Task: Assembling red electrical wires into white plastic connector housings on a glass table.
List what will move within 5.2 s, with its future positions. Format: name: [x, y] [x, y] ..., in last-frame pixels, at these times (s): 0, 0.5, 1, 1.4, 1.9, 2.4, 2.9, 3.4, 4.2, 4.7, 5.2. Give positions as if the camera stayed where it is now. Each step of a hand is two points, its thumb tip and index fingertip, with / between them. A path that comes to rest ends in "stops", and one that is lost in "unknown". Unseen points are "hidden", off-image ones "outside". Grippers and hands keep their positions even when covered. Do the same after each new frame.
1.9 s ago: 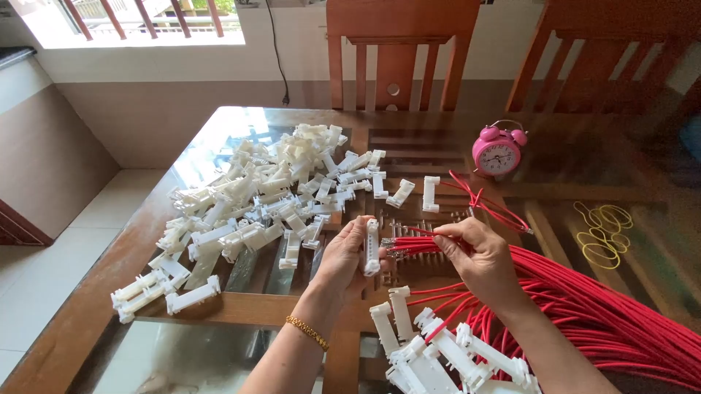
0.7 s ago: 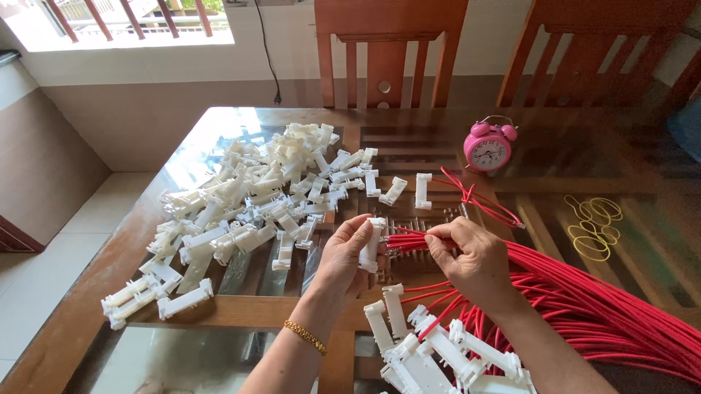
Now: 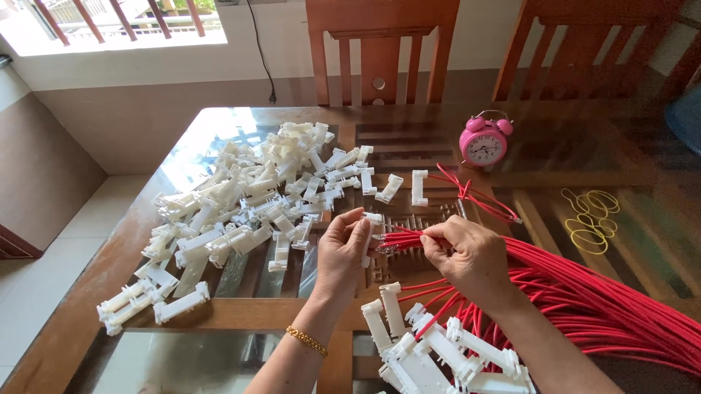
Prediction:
white plastic connector housing: [369, 235] [373, 235] [372, 236] [377, 236] [384, 238] [385, 234] [392, 235] [458, 235] [408, 336] stops
red wire with metal terminal: [410, 231] [411, 229] [409, 231] [410, 234] [412, 233] [413, 229] [416, 230] [460, 216] hidden hidden hidden
white plastic connector housing: [279, 253] [279, 253] [279, 253] [279, 253] [279, 253] [279, 253] [279, 253] [274, 248] [267, 242] [341, 209] [370, 229]
left hand: [366, 221]/[364, 211] [370, 223]/[369, 211] [370, 223]/[367, 212] [377, 224]/[373, 212] [383, 231]/[381, 216] [385, 228]/[383, 215] [391, 230]/[390, 217] [309, 211]/[304, 198] [267, 260]/[259, 259] [334, 216]/[336, 190] [360, 236]/[366, 206]
right hand: [427, 235]/[427, 242] [426, 235]/[425, 239] [422, 238]/[422, 237] [420, 238]/[424, 238] [419, 241]/[423, 239] [424, 233]/[423, 234] [425, 233]/[424, 233] [463, 219]/[458, 223] [431, 243]/[428, 240] [430, 249]/[434, 245] [446, 224]/[448, 222]

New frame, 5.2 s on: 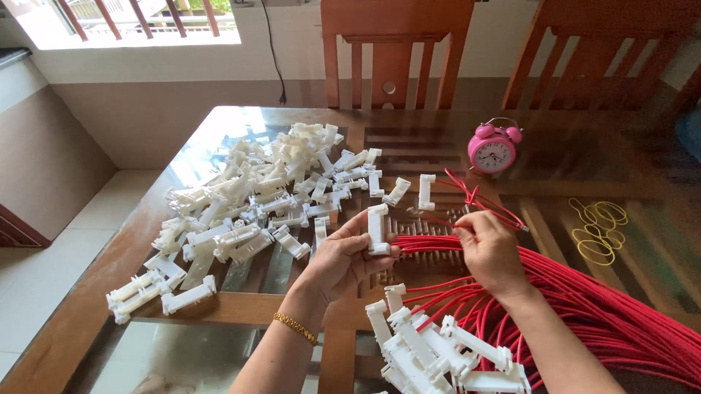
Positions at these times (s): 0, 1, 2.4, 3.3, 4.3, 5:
white plastic connector housing: [378, 230] [377, 230] [390, 231] [402, 230] [396, 230] [380, 250]
red wire with metal terminal: [436, 224] [425, 224] [429, 227] [436, 225] [430, 224] [417, 234]
left hand: [367, 237]/[373, 208] [365, 238]/[374, 210] [383, 234]/[384, 211] [393, 235]/[393, 210] stops
right hand: [453, 228]/[455, 227] [443, 232]/[441, 229] [441, 235]/[442, 233] [445, 231]/[446, 230] [441, 229]/[441, 228] [430, 236]/[433, 233]

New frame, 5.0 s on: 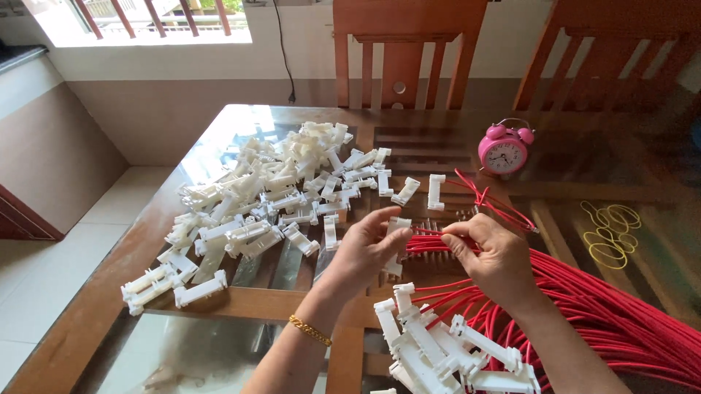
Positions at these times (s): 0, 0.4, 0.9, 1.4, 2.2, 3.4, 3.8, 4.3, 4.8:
white plastic connector housing: [396, 245] [394, 247] [393, 302] [391, 361] stops
red wire with metal terminal: [430, 232] [430, 234] [468, 361] [439, 338] stops
white plastic connector housing: [300, 240] [300, 240] [312, 243] [336, 232] [384, 210] [374, 233] [367, 233] [369, 233] [373, 232]
red wire with metal terminal: hidden hidden hidden hidden [481, 204] [472, 201] [473, 197] [468, 200] [465, 201]
left hand: [404, 230]/[399, 211] [401, 237]/[403, 217] [319, 263]/[320, 234] [312, 247]/[311, 250] [364, 208]/[369, 202] [364, 212]/[379, 204] stops
right hand: [442, 235]/[444, 232] [444, 236]/[443, 235] [475, 350]/[469, 354] [448, 252]/[445, 245] [468, 227]/[467, 224] [478, 219]/[478, 211] [476, 218]/[476, 209] [475, 221]/[473, 214] [473, 221]/[472, 215]

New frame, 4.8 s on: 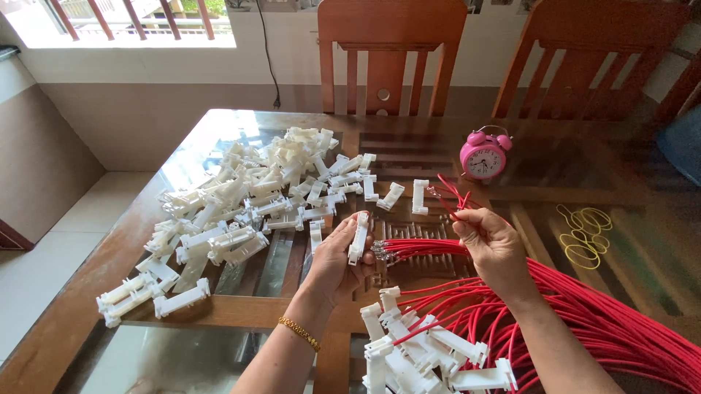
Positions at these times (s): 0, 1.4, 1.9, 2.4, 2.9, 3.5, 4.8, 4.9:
white plastic connector housing: [358, 238] [367, 243] [366, 243] [366, 242] [369, 234] stops
red wire with metal terminal: [447, 206] [419, 230] stops
left hand: [352, 220]/[365, 214] [362, 222]/[366, 214] [362, 222]/[363, 218] [361, 220]/[365, 219] [367, 224]/[366, 213] [368, 226]/[364, 210] [373, 226]/[369, 211] [374, 226]/[369, 211]
right hand: [456, 226]/[454, 219] [437, 238]/[439, 234] [434, 240]/[437, 237] [435, 240]/[439, 237] stops

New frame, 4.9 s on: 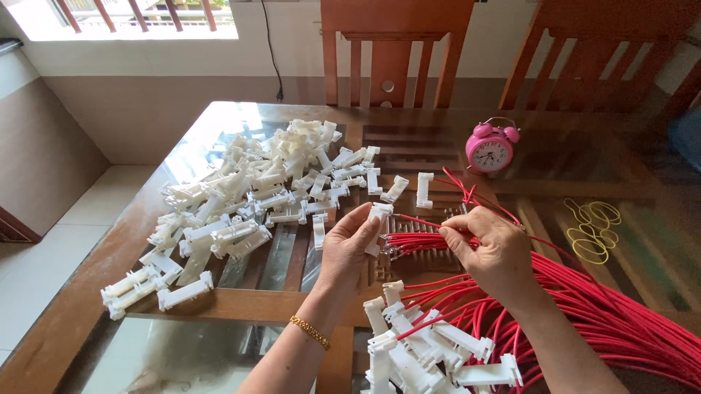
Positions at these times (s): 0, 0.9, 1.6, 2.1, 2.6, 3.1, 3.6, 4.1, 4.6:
white plastic connector housing: [376, 228] [387, 227] [390, 227] [392, 229] [394, 232] [461, 325] [422, 348] [385, 372] [385, 372]
red wire with metal terminal: [423, 222] [423, 223] [424, 223] [426, 223] [427, 224] [465, 277] [416, 340] stops
white plastic connector housing: [320, 230] [320, 230] [320, 230] [320, 230] [320, 230] [319, 225] [319, 221] [351, 200] [385, 218]
left hand: [377, 220]/[372, 204] [387, 221]/[381, 204] [392, 224]/[386, 206] [395, 227]/[389, 209] [397, 228]/[390, 210] [334, 225]/[332, 207] [335, 237]/[328, 229] [348, 210]/[334, 190] [381, 228]/[387, 203]
right hand: [444, 230]/[443, 229] [440, 229]/[444, 228] [440, 228]/[442, 228] [440, 229]/[443, 228] [440, 230]/[442, 228] [474, 277]/[467, 285] [430, 274]/[423, 281] [448, 245]/[447, 236] [453, 235]/[454, 229]

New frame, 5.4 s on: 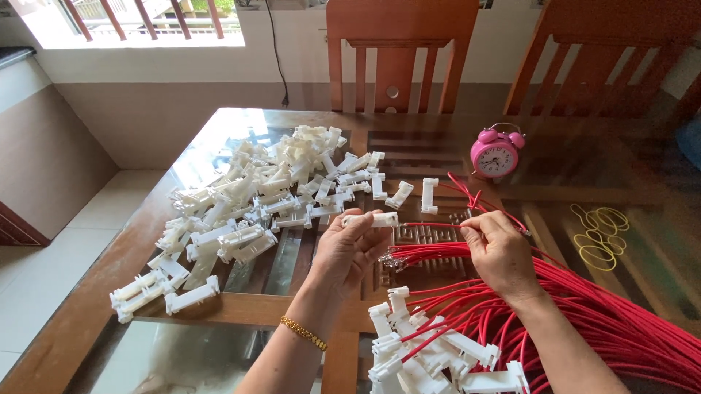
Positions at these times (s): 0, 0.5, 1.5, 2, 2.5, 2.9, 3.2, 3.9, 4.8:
white plastic connector housing: [371, 220] [376, 226] [379, 229] [378, 226] [379, 226] [380, 225] [380, 224] [387, 227] [392, 229]
red wire with metal terminal: [438, 225] [450, 208] [440, 219] [433, 223] [432, 223] [431, 224] [430, 226] stops
left hand: [366, 215]/[358, 212] [368, 216]/[361, 215] [378, 229]/[374, 212] [378, 228]/[373, 206] [381, 228]/[374, 206] [385, 228]/[376, 204] [387, 229]/[377, 202] [399, 238]/[384, 205] [408, 242]/[393, 207]
right hand: [461, 228]/[462, 226] [465, 222]/[463, 225] [457, 228]/[454, 226] [451, 233]/[456, 234] [452, 236]/[455, 238] [450, 237]/[455, 240] [449, 238]/[456, 243] [444, 239]/[449, 243] [444, 238]/[445, 239]

